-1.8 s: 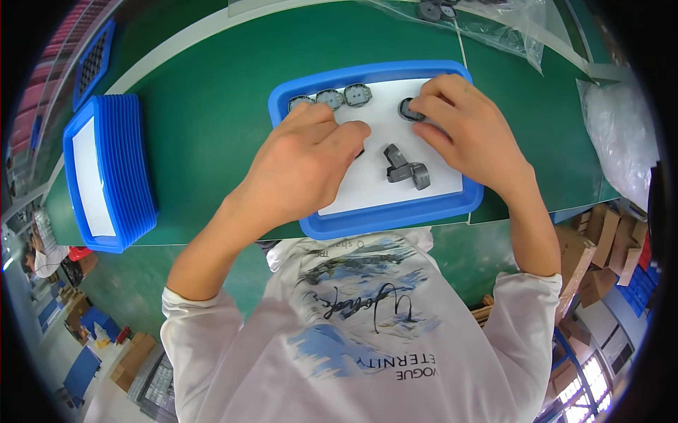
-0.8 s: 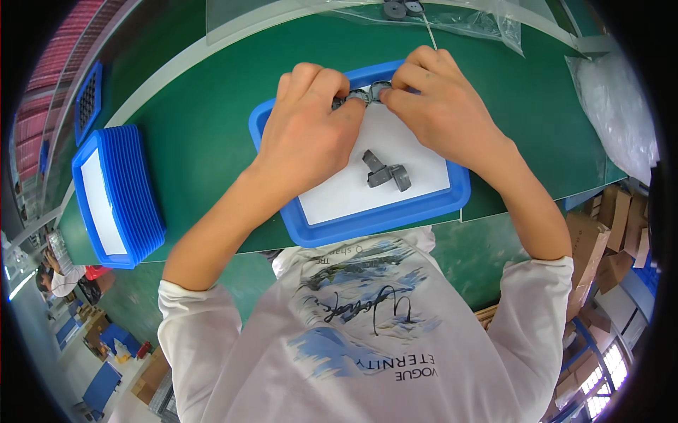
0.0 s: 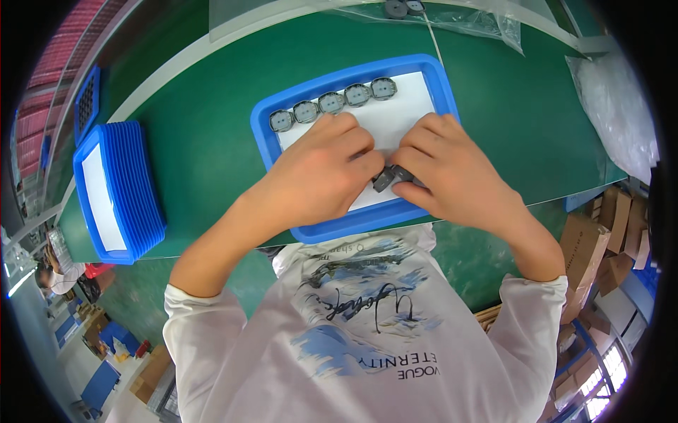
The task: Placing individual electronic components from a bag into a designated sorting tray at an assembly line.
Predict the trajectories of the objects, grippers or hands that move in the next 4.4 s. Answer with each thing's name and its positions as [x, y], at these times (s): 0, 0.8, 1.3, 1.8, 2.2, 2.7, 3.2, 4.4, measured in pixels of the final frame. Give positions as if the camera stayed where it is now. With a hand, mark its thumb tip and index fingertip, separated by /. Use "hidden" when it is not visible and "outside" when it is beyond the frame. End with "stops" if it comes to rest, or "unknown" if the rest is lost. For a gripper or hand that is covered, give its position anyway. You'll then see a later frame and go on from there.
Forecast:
round gray plastic component: [405, 174] [414, 126] [427, 113] [413, 96] [405, 83] stops
round gray plastic component: hidden hidden hidden [314, 171] [313, 173] [310, 163] [303, 163] [289, 141]
round gray plastic component: [382, 180] hidden hidden [323, 187] [323, 187] [339, 159] [345, 148] [313, 132]
left hand: [363, 179]/[373, 168] [355, 168]/[372, 153] [332, 176]/[338, 155] [298, 181]/[315, 156] [287, 181]/[310, 157] [299, 188]/[304, 174] [302, 190]/[306, 176] [390, 2]/[379, 4]
right hand: [401, 189]/[404, 167] [419, 146]/[416, 125] [420, 120]/[422, 103] [430, 114]/[428, 106] [426, 99]/[419, 90] [352, 171]/[340, 149] [363, 166]/[351, 153] [407, 2]/outside

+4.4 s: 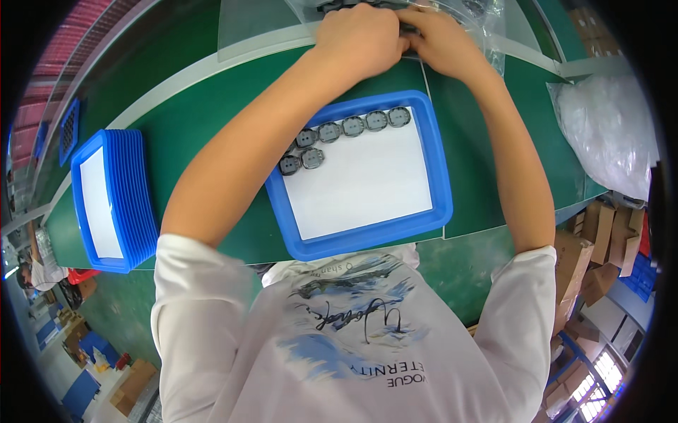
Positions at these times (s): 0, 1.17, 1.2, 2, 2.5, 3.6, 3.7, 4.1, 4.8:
round gray plastic component: hidden hidden hidden hidden [342, 62] [382, 159] [382, 146] [374, 141] [382, 141]
round gray plastic component: hidden hidden hidden [417, 38] [469, 146] [459, 146] [453, 137] [408, 139] [404, 136]
left hand: [386, 37]/[376, 38] [343, 175]/[335, 176] [342, 172]/[334, 173] [393, 17]/[385, 10] [333, 78]/[329, 71] [374, 178]/[394, 159] [376, 167]/[395, 147] [376, 157]/[390, 140] [399, 4]/outside
right hand: [402, 36]/[388, 14] [388, 168]/[376, 160] [387, 167]/[374, 159] [411, 41]/[412, 34] [454, 143]/[459, 134] [464, 160]/[465, 147] [459, 153]/[460, 140] [421, 156]/[417, 149] [410, 26]/[411, 15]

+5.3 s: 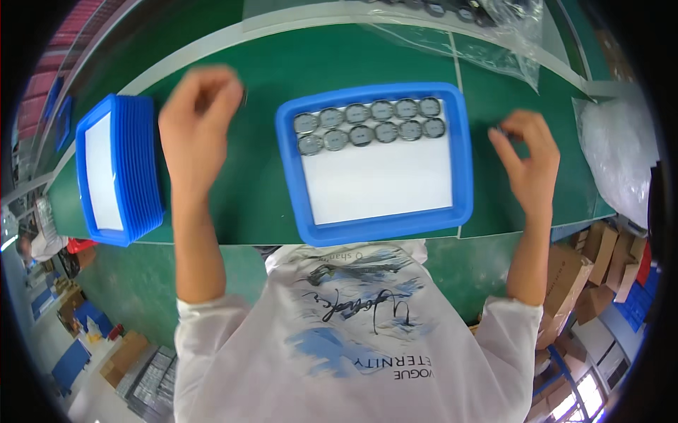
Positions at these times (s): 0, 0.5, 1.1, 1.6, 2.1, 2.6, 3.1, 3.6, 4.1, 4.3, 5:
round gray plastic component: [240, 97] [240, 162] [239, 164] [317, 169] [323, 166] [324, 166] [317, 165] stops
round gray plastic component: [498, 131] [503, 142] [373, 184] [346, 167] [347, 165] [344, 163] stops
round gray plastic component: hidden hidden hidden hidden hidden hidden hidden hidden [261, 158] [262, 167] [322, 199]
round gray plastic component: hidden hidden hidden hidden hidden hidden hidden [492, 30] [510, 158] [508, 155] [407, 199]
left hand: [235, 87]/[233, 84] [240, 176]/[232, 165] [244, 176]/[231, 168] [311, 187]/[317, 174] [316, 187]/[318, 175] [314, 178]/[319, 163] [440, 19]/[435, 13] [307, 21]/[291, 16] [263, 171]/[256, 151] [263, 182]/[256, 166] [311, 215]/[314, 210]
right hand: [495, 136]/[504, 123] [505, 154]/[502, 142] [388, 198]/[378, 185] [368, 179]/[352, 168] [367, 178]/[352, 166] [364, 178]/[351, 161] [451, 16]/[446, 4] [499, 36]/[494, 26] [509, 161]/[514, 146] [514, 166]/[514, 157] [418, 215]/[417, 208]

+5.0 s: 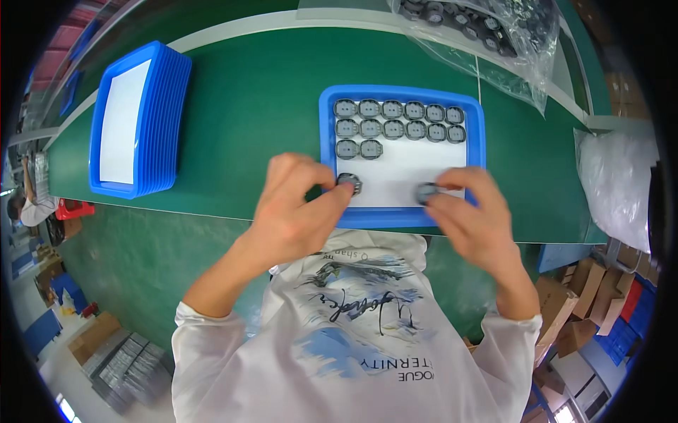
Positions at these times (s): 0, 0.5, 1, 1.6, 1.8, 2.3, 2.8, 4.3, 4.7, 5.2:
round gray plastic component: [427, 194] [373, 174] stops
round gray plastic component: hidden hidden hidden hidden hidden hidden [260, 140] [350, 168] [391, 151] [398, 149]
round gray plastic component: hidden hidden hidden [477, 49] [465, 49] [471, 64] [511, 147] [453, 174] [417, 154] [420, 150]
left hand: [337, 197]/[342, 191] [343, 190]/[353, 176] [446, 45]/[447, 38] [435, 27]/[429, 13] [436, 25]/[433, 11] [368, 33]/[356, 16] [265, 152]/[258, 142] [339, 182]/[339, 169] [384, 167]/[392, 157] [416, 95]/[426, 80]
right hand: [434, 211]/[436, 202] [385, 189]/[386, 188] [458, 37]/[464, 26] [479, 59]/[479, 48] [467, 55]/[465, 39] [472, 67]/[466, 52] [513, 155]/[514, 142] [464, 188]/[465, 178] [425, 168]/[428, 169] [467, 87]/[466, 70]

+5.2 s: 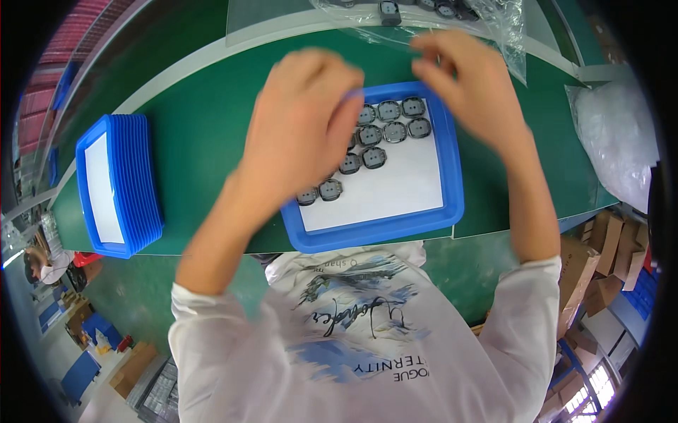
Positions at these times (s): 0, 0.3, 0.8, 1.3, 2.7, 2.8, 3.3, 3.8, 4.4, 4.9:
round gray plastic component: [389, 12] [379, 8] [429, 18] [480, 124] [337, 208] [338, 205] [332, 209] stops
round gray plastic component: hidden hidden [394, 15] [394, 15] [394, 15] [394, 15] [400, 15] [447, 66] [465, 133] [475, 129]
left hand: [352, 98]/[358, 78] outside outside outside [317, 228]/[317, 208] [316, 227]/[316, 209] [343, 47]/[343, 34] outside [248, 94]/[242, 86] [240, 168]/[235, 144]
right hand: [418, 67]/[413, 48] [373, 12]/[388, 3] [428, 30]/[423, 12] [488, 124]/[483, 112] [357, 217]/[359, 213] [358, 215]/[360, 211] [396, 25]/[408, 4] [444, 77]/[444, 43] [471, 145]/[472, 127] [482, 143]/[477, 128]

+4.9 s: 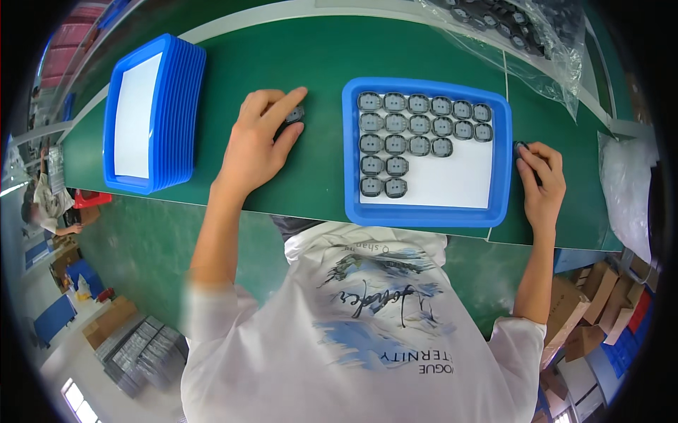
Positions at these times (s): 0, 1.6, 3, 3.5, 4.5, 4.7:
round gray plastic component: [295, 114] [416, 170] stops
round gray plastic component: [520, 149] [438, 170] stops
round gray plastic component: hidden hidden [523, 142] [537, 155] stops
left hand: [298, 128]/[301, 102] [460, 138]/[451, 122] [286, 130]/[278, 116] [296, 149]/[292, 135] stops
right hand: [522, 163]/[521, 149] [481, 28]/[478, 14] [526, 157]/[523, 141] [532, 154]/[538, 146] [533, 160]/[537, 152] [531, 161]/[535, 153]

